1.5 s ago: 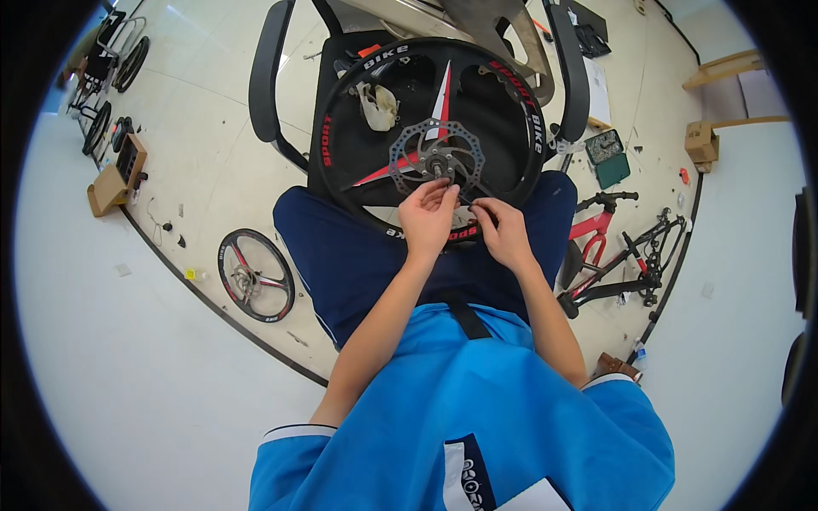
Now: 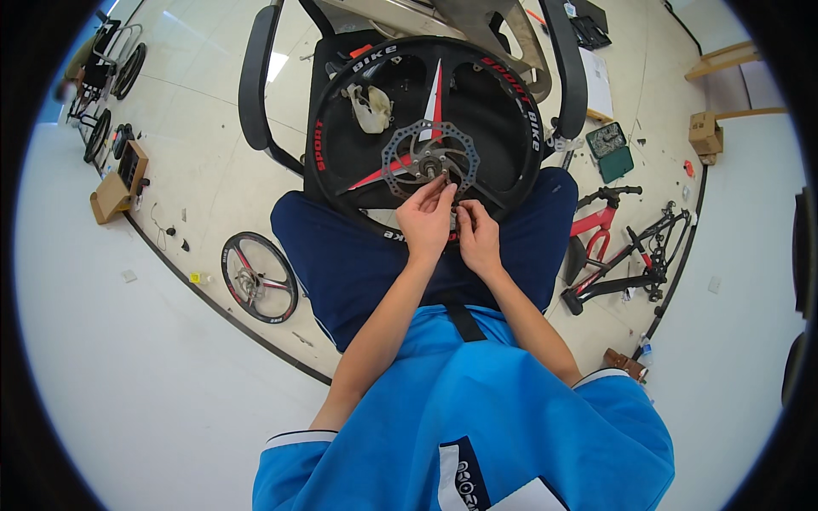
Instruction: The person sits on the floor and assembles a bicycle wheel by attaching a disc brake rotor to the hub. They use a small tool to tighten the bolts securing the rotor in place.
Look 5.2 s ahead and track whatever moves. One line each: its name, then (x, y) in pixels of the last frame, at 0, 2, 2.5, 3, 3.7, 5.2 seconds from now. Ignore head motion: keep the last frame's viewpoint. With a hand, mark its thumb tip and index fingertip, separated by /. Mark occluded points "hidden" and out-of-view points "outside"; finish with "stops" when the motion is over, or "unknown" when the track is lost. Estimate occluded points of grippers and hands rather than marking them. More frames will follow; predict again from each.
black L-shaped hex key: (454, 199) (445, 191) (462, 182) (449, 147) (483, 185) (462, 173)
left hand: (452, 188)/(444, 176) (402, 125)/(395, 128) (409, 124)/(401, 141) (410, 123)/(404, 141) (481, 123)/(457, 119) (401, 126)/(395, 131)
right hand: (460, 209)/(457, 209) (446, 201)/(444, 218) (468, 188)/(475, 202) (450, 165)/(468, 151) (470, 198)/(476, 213) (471, 189)/(468, 198)

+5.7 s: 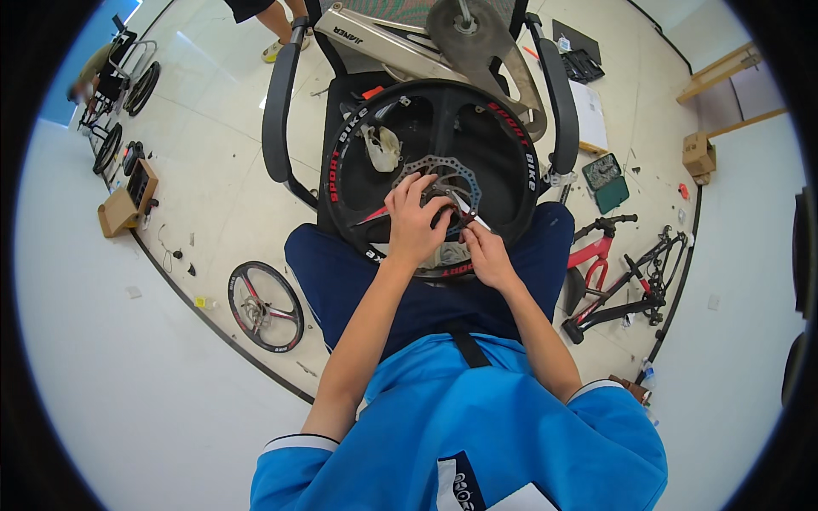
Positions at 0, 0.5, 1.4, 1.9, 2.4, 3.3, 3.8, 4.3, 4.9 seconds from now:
black L-shaped hex key: (464, 218) (458, 223) (444, 227) (444, 229) (446, 225) (480, 213) (466, 219) (456, 222) (447, 222)
left hand: (447, 214)/(447, 203) (444, 213)/(444, 206) (440, 215)/(447, 206) (432, 199)/(435, 182) (423, 153)/(414, 171) (420, 155)/(416, 169) (419, 155)/(415, 168) (418, 155)/(417, 166) (418, 154)/(413, 173)
right hand: (466, 231)/(464, 238) (457, 235)/(454, 247) (438, 230)/(426, 241) (436, 234)/(429, 252) (433, 233)/(438, 256) (496, 219)/(508, 228) (461, 228)/(462, 256) (454, 233)/(456, 256) (442, 230)/(440, 255)

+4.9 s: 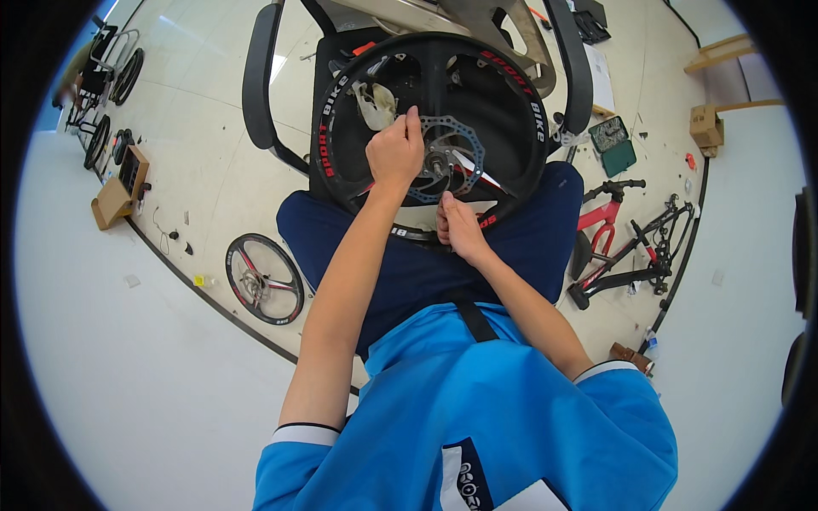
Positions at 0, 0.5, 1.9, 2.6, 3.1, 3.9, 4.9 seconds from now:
black L-shaped hex key: (449, 183) (463, 178) (454, 104) (457, 169) (455, 167) (455, 171) (462, 147)
left hand: (415, 110)/(410, 131) (416, 111)/(411, 132) (379, 119)/(404, 141) (448, 104)/(430, 115) (450, 104)/(430, 119) (450, 108)/(430, 122) (451, 111)/(431, 126)
right hand: (444, 192)/(443, 218) (466, 188)/(477, 206) (452, 119)/(468, 125) (465, 176)/(460, 202) (459, 178)/(456, 199) (462, 178)/(473, 203) (465, 148)/(498, 167)

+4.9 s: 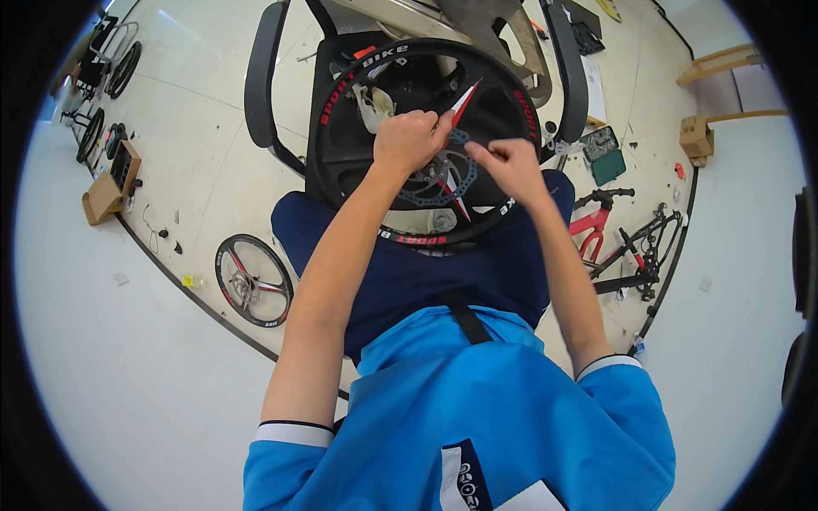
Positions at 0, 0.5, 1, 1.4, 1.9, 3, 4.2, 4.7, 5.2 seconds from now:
black L-shaped hex key: (459, 153) (452, 180) (455, 178) (451, 182) (464, 157) (442, 186) (471, 170) (473, 158) (441, 175)
left hand: (449, 118)/(429, 131) (450, 116)/(431, 130) (449, 115)/(431, 130) (449, 115)/(431, 131) (449, 115)/(431, 130) (450, 115)/(432, 130) (431, 101)/(423, 114) (428, 158)/(426, 150) (443, 171)/(450, 155)
right hand: (462, 155)/(493, 174) (455, 187)/(472, 215) (458, 189)/(472, 214) (452, 192)/(467, 217) (454, 168)/(489, 170) (440, 198)/(454, 220) (473, 160)/(461, 179) (449, 159)/(444, 154) (444, 168)/(437, 151)

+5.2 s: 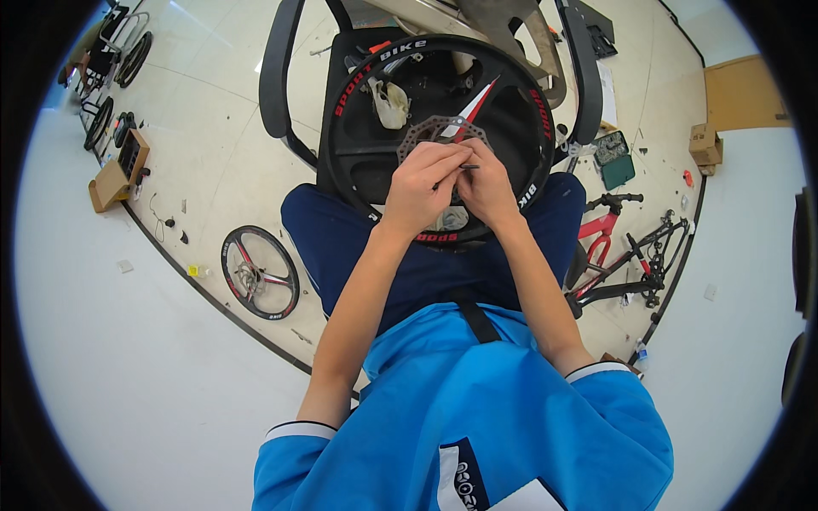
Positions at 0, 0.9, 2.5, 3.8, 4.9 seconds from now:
black L-shaped hex key: (455, 171) (453, 176) (445, 171) (401, 170) hidden
left hand: (457, 168)/(465, 151) (457, 175)/(456, 164) (460, 160)/(445, 156) (417, 157)/(406, 152) unknown
right hand: (457, 165)/(451, 148) (459, 168)/(457, 151) (455, 160)/(454, 146) (455, 155)/(456, 149) (493, 179)/(491, 176)

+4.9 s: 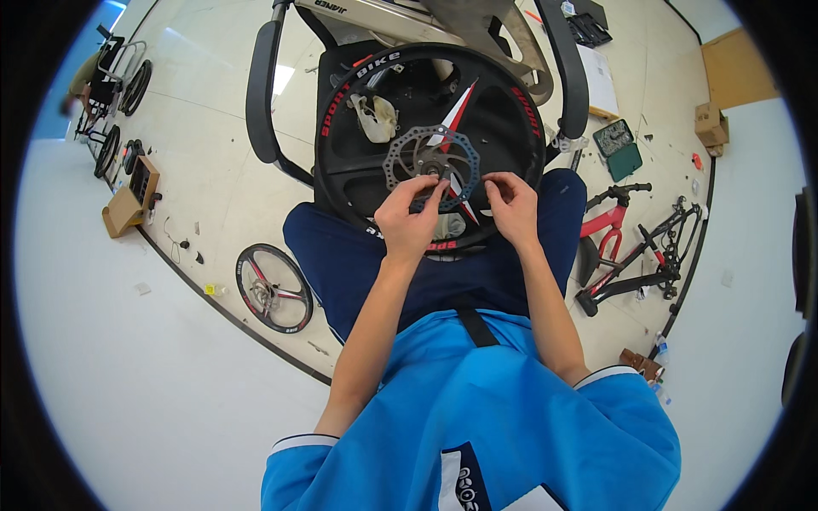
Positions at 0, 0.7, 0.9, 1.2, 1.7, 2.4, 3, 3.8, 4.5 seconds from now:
black L-shaped hex key: hidden (425, 195) (436, 201) (441, 195) (436, 209) (452, 190) (458, 191) (455, 183) (434, 179)
right hand: (487, 183)/(485, 180) (481, 186)/(479, 180) (458, 192)/(458, 177) (451, 183)/(448, 170) (449, 186)/(445, 173) (454, 186)/(451, 169) (455, 186)/(453, 171) (452, 182)/(451, 165) (447, 181)/(447, 167)

